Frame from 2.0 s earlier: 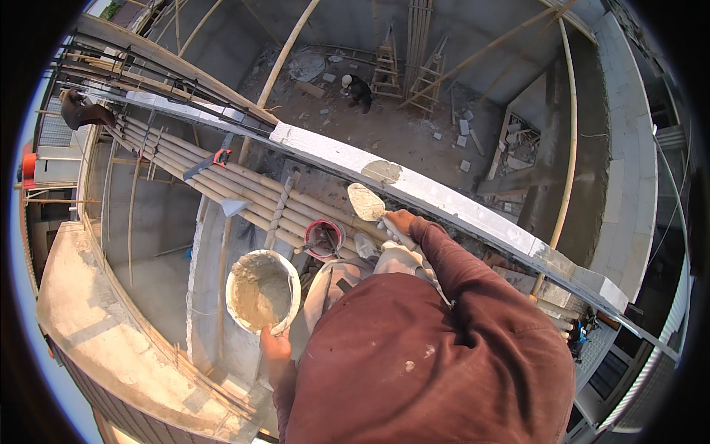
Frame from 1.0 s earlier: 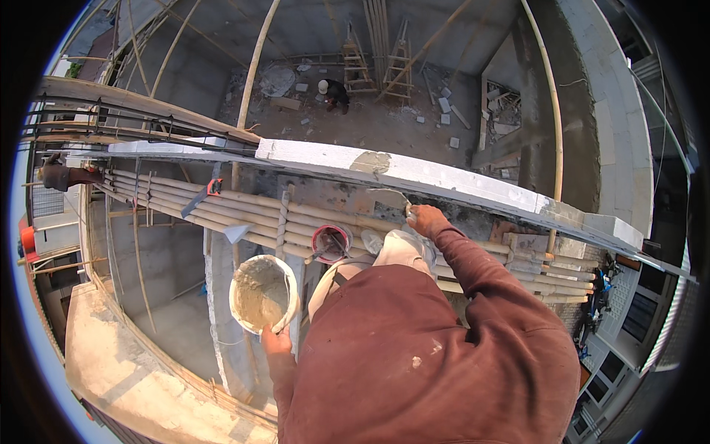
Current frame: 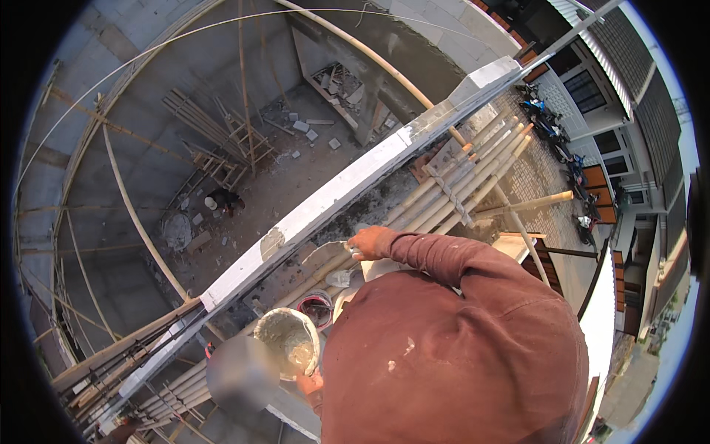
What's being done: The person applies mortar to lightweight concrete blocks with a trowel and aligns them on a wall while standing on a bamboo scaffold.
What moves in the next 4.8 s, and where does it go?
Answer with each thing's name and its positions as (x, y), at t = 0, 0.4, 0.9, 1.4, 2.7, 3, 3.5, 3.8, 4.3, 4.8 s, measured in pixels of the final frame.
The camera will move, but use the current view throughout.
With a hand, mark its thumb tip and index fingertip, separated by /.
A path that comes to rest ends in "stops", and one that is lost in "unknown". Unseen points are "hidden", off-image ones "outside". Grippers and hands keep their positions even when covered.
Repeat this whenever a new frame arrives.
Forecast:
steel masonry trowel: (335, 253) (388, 222) (450, 175) (523, 197) (453, 328) (358, 343) (396, 330) (396, 324) (400, 324) (410, 322)
white mortar-caked bucket: (287, 343) (279, 310) (284, 252) (482, 158) (517, 204) (519, 217) (562, 348) (520, 333) (388, 271) (388, 271)
left hand: (298, 365)/(300, 360) (282, 337)/(283, 334) (270, 305)/(271, 306) (458, 151)/(455, 147) (507, 180)/(501, 180) (514, 199)/(508, 196) (594, 348)/(579, 339) (510, 239)/(503, 239) (395, 164)/(389, 161) (399, 168)/(392, 166)
right hand: (357, 259)/(351, 247) (405, 241)/(403, 233) (462, 196)/(458, 196) (530, 224)/(515, 229) (435, 340)/(442, 339) (348, 339)/(345, 342) (385, 321)/(379, 327) (385, 315)/(378, 322) (396, 316)/(390, 322) (397, 319)/(391, 323)

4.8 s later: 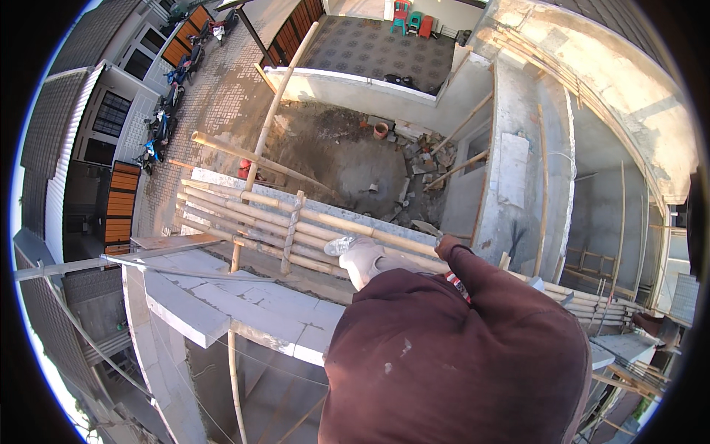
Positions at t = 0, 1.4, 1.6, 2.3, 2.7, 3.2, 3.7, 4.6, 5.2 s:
steel masonry trowel: (430, 231) (289, 224) (257, 262) (296, 315) (385, 361) (423, 345) (472, 373) (542, 336) (550, 349)
left hand: (317, 347)/(319, 348) (372, 364)/(380, 362) (397, 360)/(404, 349) (418, 223)/(416, 214) (461, 277)/(458, 273) (382, 192)/(380, 189) (462, 230)/(458, 230) (511, 227)/(497, 226) (522, 265)/(516, 266)
right hand: (435, 250)/(442, 248) (307, 227)/(305, 221) (268, 256)/(272, 252) (284, 302)/(277, 304) (369, 352)/(363, 355) (405, 340)/(403, 348) (458, 371)/(452, 376) (539, 339)/(530, 343) (547, 351)/(540, 356)

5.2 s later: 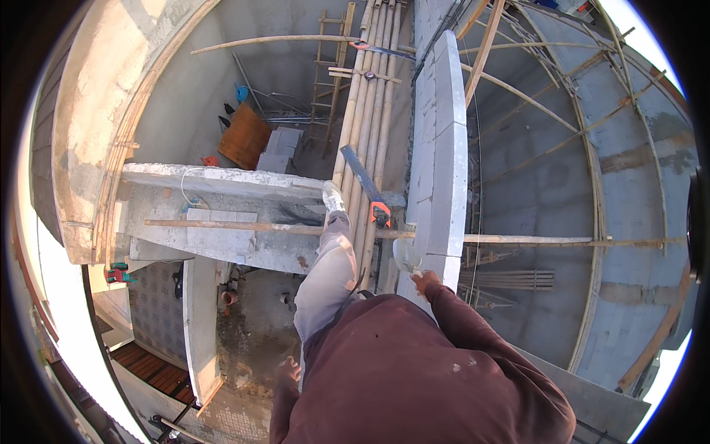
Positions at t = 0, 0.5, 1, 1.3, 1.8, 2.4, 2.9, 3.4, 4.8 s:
steel masonry trowel: (408, 260) (430, 162) (426, 148) (416, 114) (363, 15) (397, 62) (351, 69) (338, 75) (345, 66)
left hand: (290, 359)/(293, 358) (279, 190)/(281, 196) (283, 194)/(278, 197) (330, 158)/(325, 165) (317, 103)/(317, 109) (347, 84)/(347, 90) (327, 81)/(324, 87) (310, 79)/(306, 81) (317, 86)/(311, 90)
right hand: (410, 275)/(416, 280) (431, 173)/(440, 181) (424, 154)/(426, 163) (415, 119)/(422, 126) (371, 19)/(376, 25) (406, 62)/(413, 63) (359, 68)/(363, 67) (346, 72)/(349, 71) (354, 69)/(353, 66)

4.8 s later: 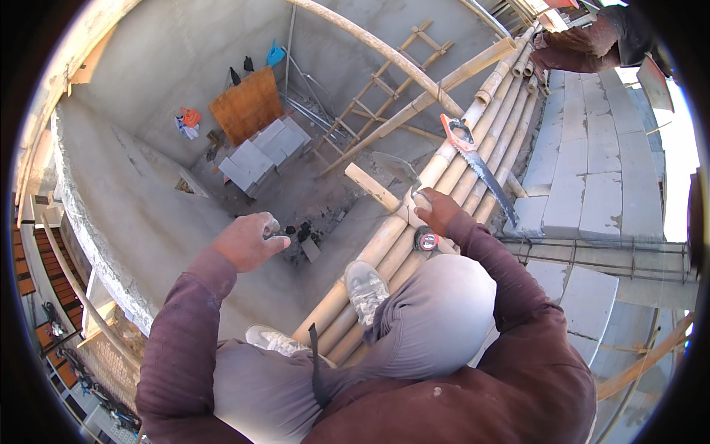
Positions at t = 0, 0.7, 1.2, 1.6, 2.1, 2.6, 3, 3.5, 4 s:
steel masonry trowel: (406, 181) (392, 180) (379, 192) (398, 185) (356, 158) (351, 173) (346, 188) (363, 187) (335, 213)
left hand: (285, 242)/(270, 228) (292, 242)/(276, 226) (275, 266)/(264, 250) (287, 271)/(273, 252) (283, 256)/(270, 237) (240, 230)/(246, 223) (256, 230)/(246, 227) (242, 232)/(236, 226) (243, 237)/(231, 231)
right hand: (418, 211)/(421, 193) (409, 206)/(400, 206) (395, 195)/(384, 205) (403, 215)/(403, 212) (363, 199)/(371, 185) (353, 204)/(355, 201) (358, 231)/(360, 218) (361, 204)/(354, 214) (356, 237)/(363, 233)

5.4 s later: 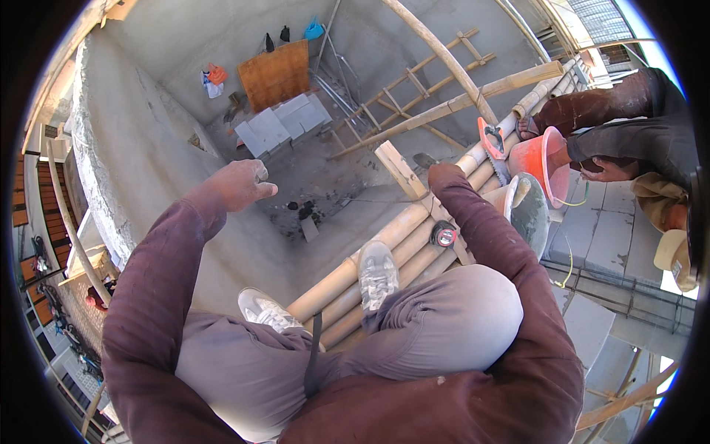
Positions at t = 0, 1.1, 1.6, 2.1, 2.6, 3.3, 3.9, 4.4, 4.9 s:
steel masonry trowel: (427, 163) (442, 162) (440, 167) (365, 192) (367, 186) (375, 182) (409, 237) (431, 219) (408, 228)
left hand: (272, 190)/(258, 179) (273, 187)/(260, 174) (265, 192)/(253, 180) (266, 194)/(252, 183) (271, 180)/(269, 174) (287, 163)/(280, 152) (266, 168)/(253, 162) (269, 166)/(255, 161) (260, 166)/(248, 161)
right hand: (435, 178)/(437, 178) (462, 175)/(446, 176) (453, 175)/(439, 184) (382, 211)/(379, 226) (393, 193)/(391, 207) (388, 200)/(389, 212) (420, 255)/(424, 254) (425, 245)/(439, 233) (415, 258)/(425, 250)

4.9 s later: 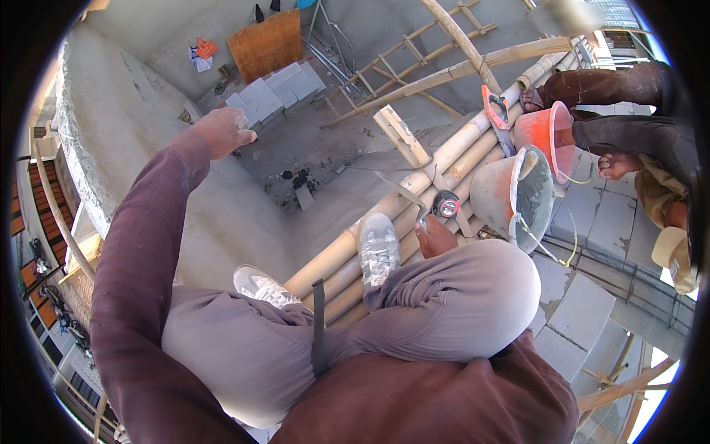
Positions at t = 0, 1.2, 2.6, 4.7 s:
steel masonry trowel: (408, 198) (462, 163) outside (99, 416)
left hand: (249, 135)/(235, 131) (229, 124)/(217, 127) outside outside
right hand: (415, 229)/(426, 221) (457, 209)/(463, 200) (572, 53)/(554, 56) (120, 434)/(126, 434)

